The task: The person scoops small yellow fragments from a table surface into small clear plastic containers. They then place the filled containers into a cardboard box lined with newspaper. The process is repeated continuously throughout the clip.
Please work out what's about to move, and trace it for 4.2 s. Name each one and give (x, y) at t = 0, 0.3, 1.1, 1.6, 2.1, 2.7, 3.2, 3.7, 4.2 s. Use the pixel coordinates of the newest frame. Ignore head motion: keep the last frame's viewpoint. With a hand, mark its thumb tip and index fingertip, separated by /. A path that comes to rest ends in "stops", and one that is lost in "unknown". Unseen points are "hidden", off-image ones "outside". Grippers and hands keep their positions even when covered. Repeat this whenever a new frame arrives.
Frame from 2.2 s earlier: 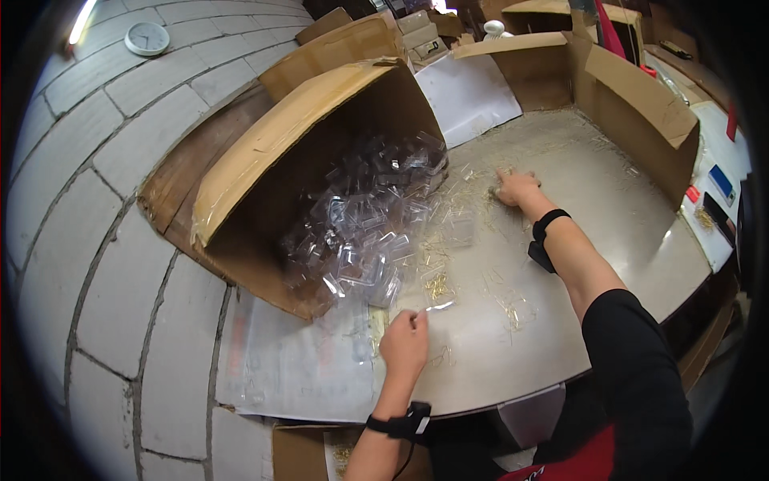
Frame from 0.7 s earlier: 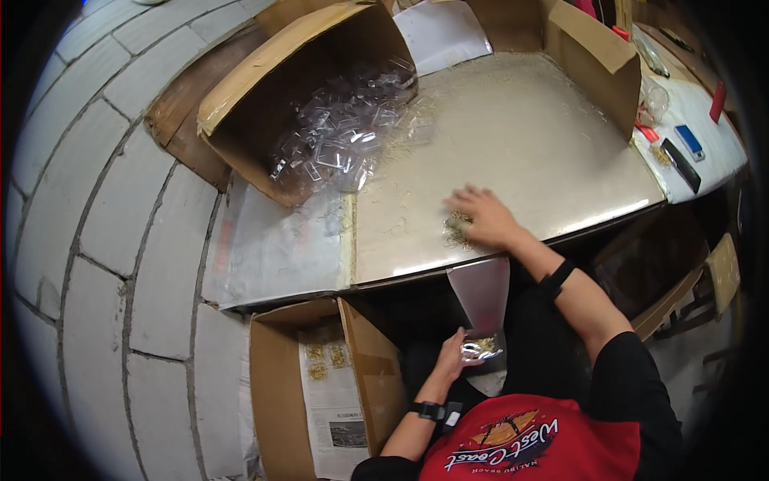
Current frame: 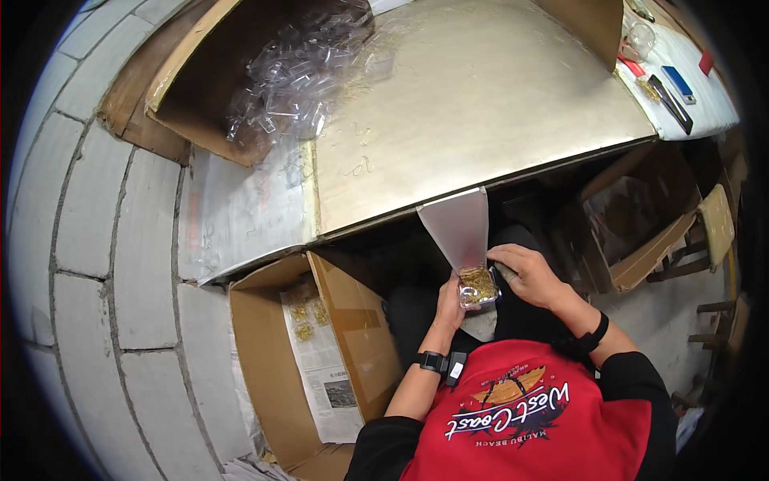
small clear plastic container: (477, 287) (470, 290) (466, 294) (466, 289) (448, 279) (447, 284) (449, 276) (448, 272) (458, 271)
bunch of small gold pins: (477, 286) (469, 291) (465, 295) (466, 294) (448, 279) (446, 284) (445, 280) (444, 276) (458, 272)
left hand: (454, 268)/(474, 271) (449, 269)/(469, 272) (446, 264)/(466, 271) (459, 269)/(465, 261) (429, 260)/(445, 251) (435, 258)/(448, 243) (426, 253)/(445, 245) (422, 256)/(440, 252) (425, 260)/(448, 255)
right hand: (504, 269)/(491, 255) (485, 301)/(470, 290) (472, 287)/(461, 262) (459, 298)/(459, 251) (449, 288)/(446, 244) (445, 296)/(441, 253) (449, 298)/(444, 257) (452, 299)/(447, 260) (497, 271)/(492, 230)

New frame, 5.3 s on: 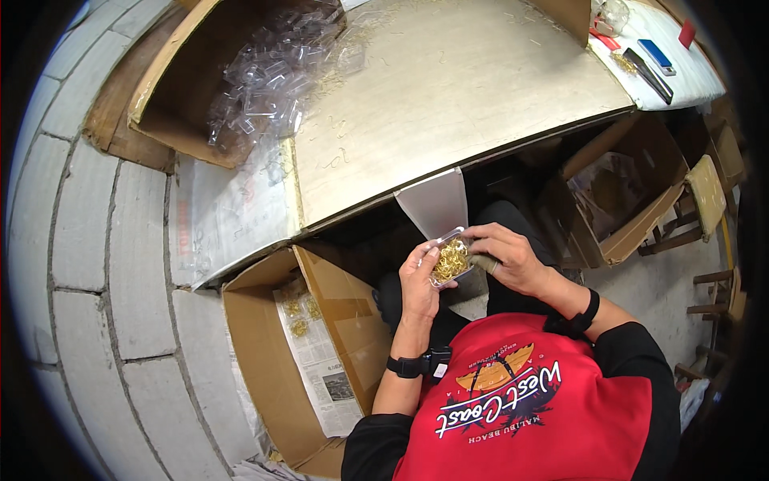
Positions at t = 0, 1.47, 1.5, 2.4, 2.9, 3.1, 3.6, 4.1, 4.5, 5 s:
left hand: (433, 249)/(441, 242) (445, 255)/(440, 244) (447, 256)/(441, 244) (453, 258)/(446, 247) (461, 264)/(455, 250) (453, 260)/(448, 248) (436, 251)/(428, 241) (439, 249)/(427, 241) (453, 253)/(441, 242) (451, 252)/(442, 241)

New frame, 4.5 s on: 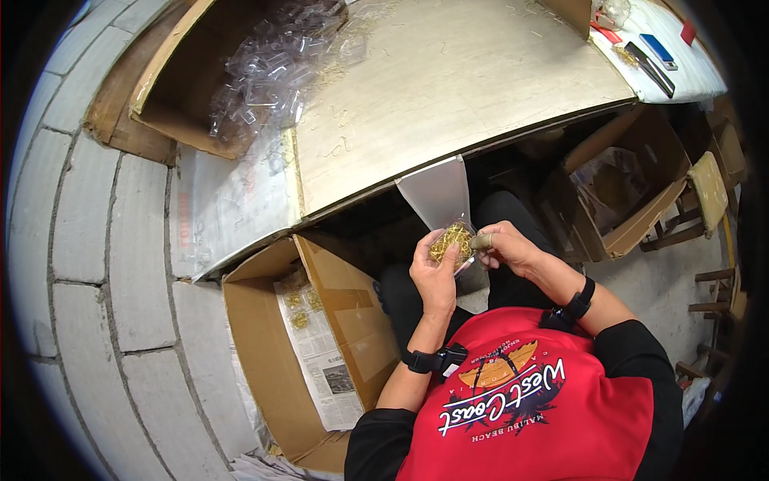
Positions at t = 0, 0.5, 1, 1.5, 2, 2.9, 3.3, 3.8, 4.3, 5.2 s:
small clear plastic container: (453, 245) (452, 244) (455, 244) (419, 242) (340, 257) (300, 350) (304, 340) stops
small clear plastic container: (351, 48) (351, 48) (351, 48) (351, 48) (351, 48) (351, 48) (351, 48) (351, 48) (356, 55) (369, 121)
bunch of small gold pins: (453, 245) (452, 244) (455, 244) (413, 251) (340, 265) (300, 350) (304, 340) stops
left hand: (454, 242)/(443, 231) (453, 241)/(443, 231) (428, 235)/(440, 228) (404, 225)/(416, 216) (338, 224)/(352, 217) (319, 350)/(319, 349) (319, 361)/(319, 356) (254, 268)/(251, 259) (351, 65)/(343, 66) (350, 122)/(344, 116)
right hand: (473, 240)/(478, 250) (473, 237)/(485, 248) (464, 246)/(461, 220) (448, 266)/(426, 228) (378, 263)/(343, 236) (421, 234)/(397, 224) (420, 227)/(393, 214) (512, 7)/outside (403, 5)/outside (493, 82)/(493, 64)

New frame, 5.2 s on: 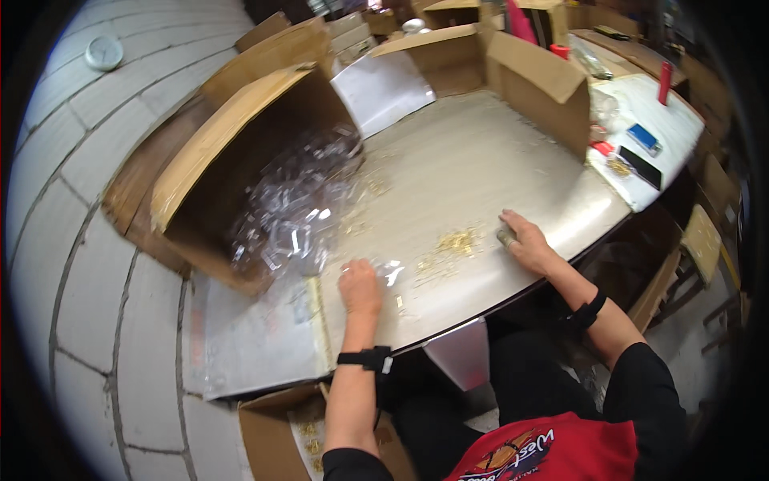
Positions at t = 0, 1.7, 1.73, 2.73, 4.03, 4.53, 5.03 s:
small clear plastic container: (389, 279) (481, 391) (481, 390) (472, 406) (456, 393) (450, 396) (459, 381)
bunch of small gold pins: (457, 243) (467, 378) (471, 383) (470, 406) hidden hidden hidden
left hand: (369, 276)/(364, 270) (457, 376)/(475, 372) (458, 377)/(476, 373) (455, 397)/(464, 391) (430, 386)/(444, 378) (434, 382)/(443, 373) (431, 374)/(443, 369)
right hand: (502, 234)/(501, 215) (444, 346)/(434, 324) (450, 348)/(438, 328) (493, 394)/(475, 389) (464, 416)/(450, 396) (456, 411)/(446, 386) (458, 413)/(447, 385)

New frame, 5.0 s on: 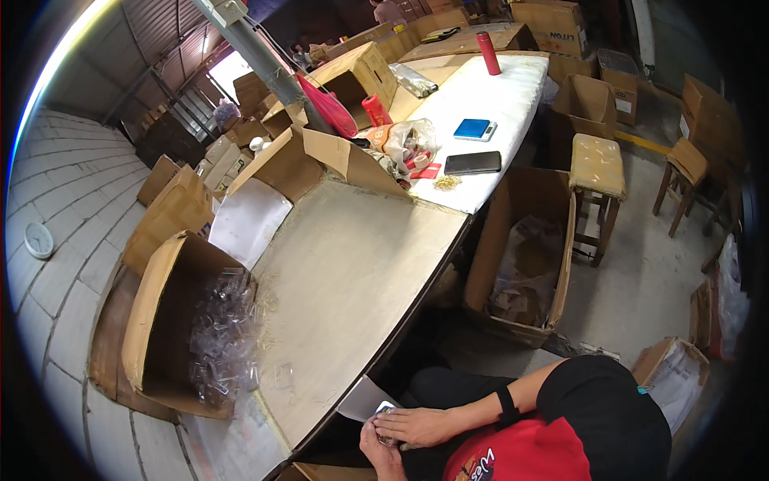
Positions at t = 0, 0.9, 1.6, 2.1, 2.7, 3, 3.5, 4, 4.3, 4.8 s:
small clear plastic container: (387, 423) (418, 437) (394, 432) (390, 427) (387, 429) (373, 433) (385, 435) (387, 431) (386, 428) (373, 424)
bunch of small gold pins: hidden (417, 437) (394, 435) (391, 432) (387, 430) (373, 433) (385, 435) (386, 430) (390, 433) (374, 425)
left hand: (366, 426)/(375, 418) (402, 427)/(410, 422) (372, 427)/(380, 420) (369, 428)/(374, 419) (362, 433)/(371, 420) (377, 444)/(364, 423) (391, 434)/(381, 422) (363, 434)/(375, 420) (373, 430)/(375, 419) (368, 432)/(362, 420)
right hand: (401, 447)/(378, 429) (392, 423)/(395, 419) (395, 435)/(375, 420) (396, 445)/(371, 427) (395, 431)/(373, 419) (408, 398)/(392, 391) (396, 438)/(375, 428) (396, 433)/(373, 419) (399, 439)/(375, 426) (400, 421)/(376, 408)

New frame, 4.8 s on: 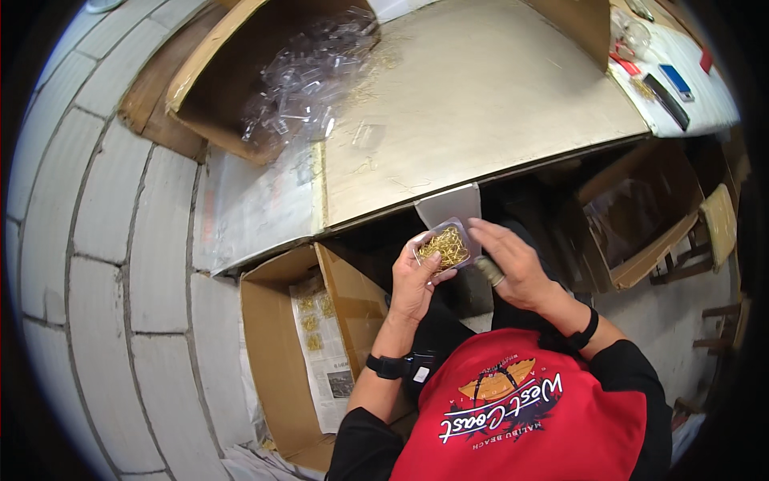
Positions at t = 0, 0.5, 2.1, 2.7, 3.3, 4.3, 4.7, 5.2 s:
small clear plastic container: (446, 247) (294, 290) hidden hidden hidden hidden hidden hidden
small clear plastic container: (368, 137) (368, 137) (368, 137) (368, 137) (368, 137) (368, 137) (416, 179) (401, 255)
bunch of small gold pins: (446, 248) (294, 290) hidden hidden hidden hidden hidden hidden
bunch of small gold pins: hidden hidden hidden hidden hidden (459, 132) (440, 141) (450, 140)
left hand: (437, 253)/(434, 233) (267, 297)/(282, 282) (394, 88)/(392, 71) (353, 98)/(356, 96) (336, 118)/(346, 110) (377, 179)/(379, 171) (391, 172)/(383, 176) (379, 254)/(389, 246)
right hand: (483, 263)/(476, 232) (490, 255)/(470, 234) (417, 49)/(413, 46) (391, 59)/(391, 57) (403, 105)/(394, 91) (459, 110)/(459, 93) (437, 137)/(435, 118) (455, 128)/(461, 102)

